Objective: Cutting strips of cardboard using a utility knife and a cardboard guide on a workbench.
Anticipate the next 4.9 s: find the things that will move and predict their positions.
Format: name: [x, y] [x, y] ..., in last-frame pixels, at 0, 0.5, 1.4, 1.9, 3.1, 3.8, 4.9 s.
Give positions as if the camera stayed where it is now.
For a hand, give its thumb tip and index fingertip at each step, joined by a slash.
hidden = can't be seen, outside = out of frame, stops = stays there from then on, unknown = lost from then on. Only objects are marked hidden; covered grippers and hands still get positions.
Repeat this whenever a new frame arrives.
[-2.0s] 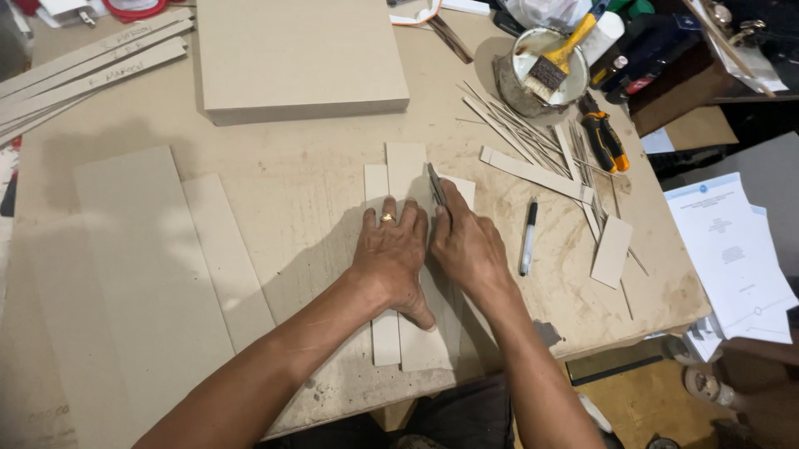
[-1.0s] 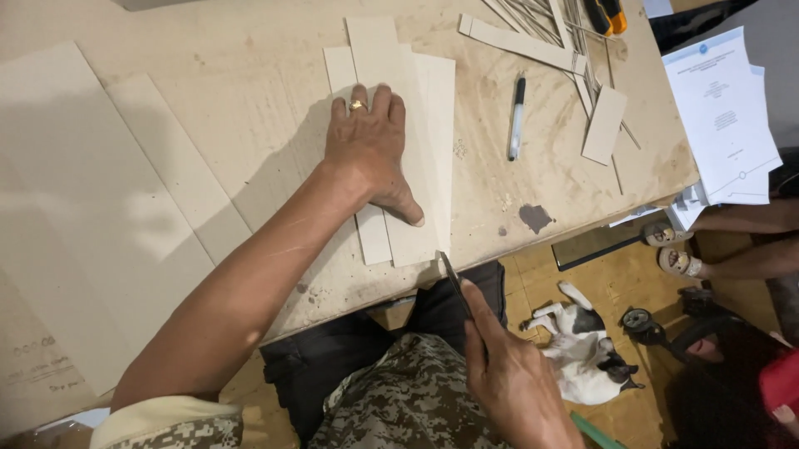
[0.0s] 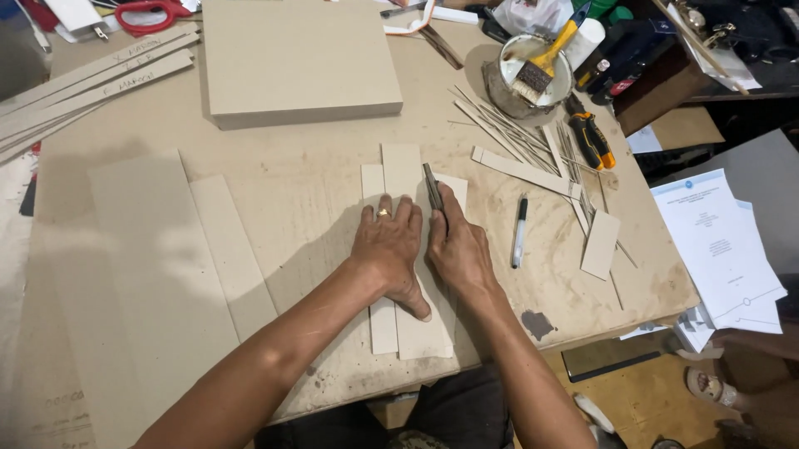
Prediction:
grey utility knife: [433, 191] [437, 202] [461, 380] [445, 203] [452, 357] [473, 309] [561, 287]
long narrow cardboard strip: hidden hidden hidden hidden hidden [441, 258] [314, 333]
left hand: [426, 322]/[415, 216] [431, 324]/[415, 218] [427, 324]/[419, 207] [426, 325]/[416, 215] [426, 322]/[415, 211] [424, 321]/[418, 210] [378, 363]/[363, 353]
right hand: [438, 215]/[441, 185] [439, 217]/[436, 192] [474, 436]/[478, 378] [448, 228]/[452, 195] [462, 401]/[461, 354] [443, 338]/[480, 302] [552, 294]/[575, 278]

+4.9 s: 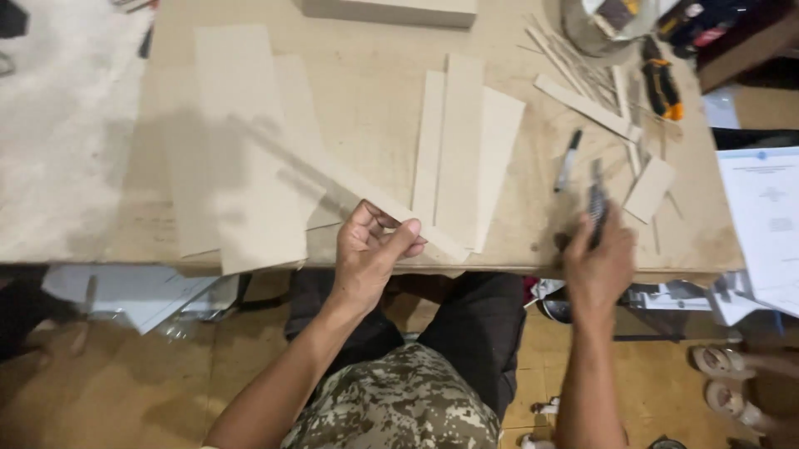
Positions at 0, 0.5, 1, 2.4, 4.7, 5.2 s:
long narrow cardboard strip: [362, 187] [346, 221] [349, 249] stops
left hand: [414, 224]/[401, 217] [405, 234]/[402, 224] [415, 251]/[410, 241] [416, 257]/[413, 247] stops
right hand: [586, 215]/[613, 202] [474, 255]/[471, 234] [480, 258]/[475, 246] [481, 262]/[474, 250] unknown

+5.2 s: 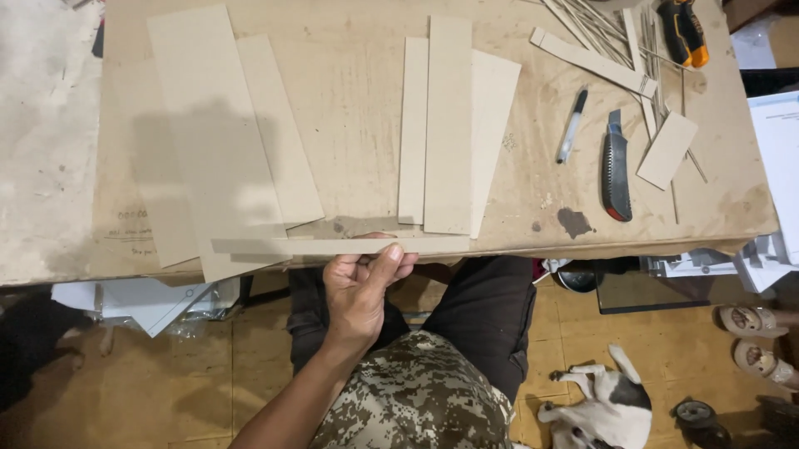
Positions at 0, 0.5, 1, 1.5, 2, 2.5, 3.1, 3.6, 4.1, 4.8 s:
black and silver pen: [572, 125] [572, 125] [572, 125] [572, 125] [572, 125] [572, 125] [701, 172] outside [767, 149] [570, 204]
long narrow cardboard strip: [340, 246] [337, 247] [391, 237] [398, 236] outside outside stops
left hand: [396, 253]/[393, 241] [393, 254]/[395, 247] [371, 253]/[379, 253] [314, 238]/[334, 251] [364, 244]/[363, 261] [366, 238]/[363, 243] [366, 242]/[364, 237] [345, 226]/[347, 240] [331, 219]/[328, 250] [452, 193]/[421, 147]

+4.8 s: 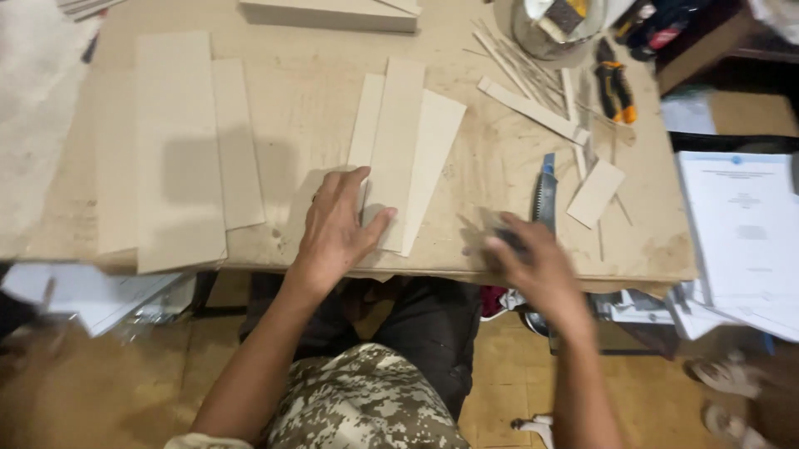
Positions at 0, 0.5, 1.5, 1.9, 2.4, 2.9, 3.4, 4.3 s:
black and silver pen: [509, 238] [489, 216] [465, 203] [479, 201] stops
wide cardboard guide strip: [396, 152] [396, 152] [375, 149] [374, 154] [377, 145] [382, 149] [383, 155] [387, 155]
short cardboard strip with pen marks: [533, 111] [533, 111] [533, 111] [529, 105] [530, 109] [467, 242] stops
left hand: [390, 215]/[366, 170] [358, 209]/[353, 175] [355, 224]/[344, 187] [358, 217]/[344, 187] [350, 221]/[341, 185] [357, 215]/[350, 181] [361, 217]/[362, 193] [363, 217]/[365, 194]
right hand: [493, 236]/[504, 213] [469, 210]/[478, 189] [437, 198]/[470, 178] [549, 127]/[551, 113] [530, 121]/[517, 94] [430, 244]/[427, 222] [419, 238]/[416, 219] [420, 237]/[414, 220]

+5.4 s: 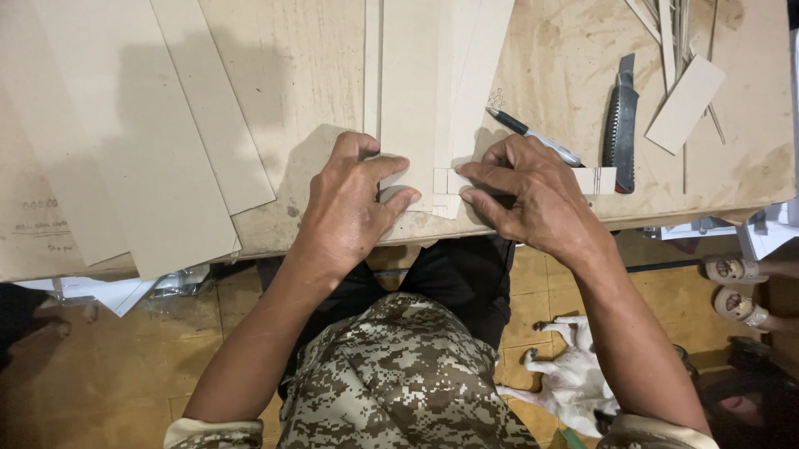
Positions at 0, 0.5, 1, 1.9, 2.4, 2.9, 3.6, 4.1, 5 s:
short cardboard strip with pen marks: [524, 181] [526, 179] [526, 180] [527, 179] [526, 180] [527, 180] [570, 50] outside outside
left hand: [412, 195]/[400, 166] [413, 195]/[401, 167] [413, 195]/[402, 168] [423, 185]/[419, 163] [422, 185]/[419, 165] [423, 184]/[419, 164] [411, 183]/[433, 97] [423, 201]/[440, 82] [421, 201]/[442, 81]
right hand: [466, 194]/[459, 174] [466, 196]/[459, 176] [465, 193]/[458, 174] [466, 195]/[459, 174] [464, 194]/[458, 174] [464, 194]/[458, 174] [516, 69]/[508, 41] [473, 3]/outside [473, 3]/outside

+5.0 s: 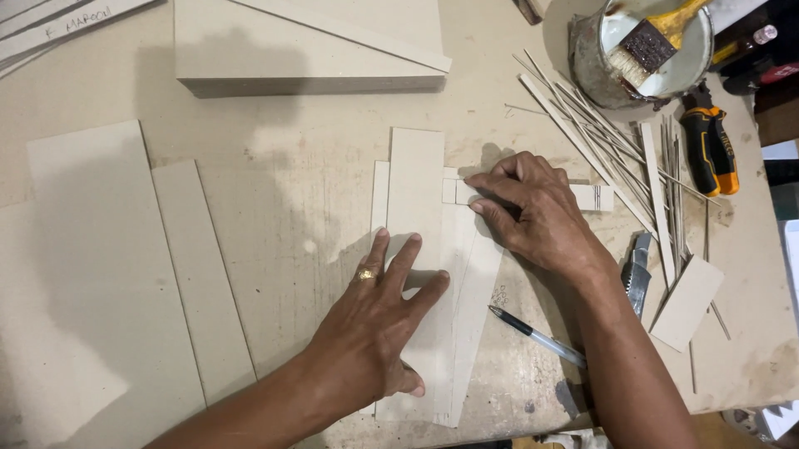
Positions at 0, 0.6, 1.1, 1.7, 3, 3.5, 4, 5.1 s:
wide cardboard guide strip: [411, 264] [411, 263] [411, 263] [413, 259] [415, 283] [412, 283] [412, 284] [409, 292]
short cardboard strip with pen marks: [527, 195] [528, 195] [529, 195] [564, 230] [529, 405] stops
left hand: [418, 399]/[444, 277] [420, 399]/[445, 276] [421, 399]/[433, 264] [419, 387]/[433, 259] [433, 394]/[434, 266] [432, 398]/[434, 265] [433, 397]/[434, 264] [418, 437]/[439, 267]
right hand: [475, 210]/[468, 182] [476, 209]/[467, 182] [477, 210]/[468, 183] [503, 238]/[498, 212] [468, 412]/[460, 378] stops

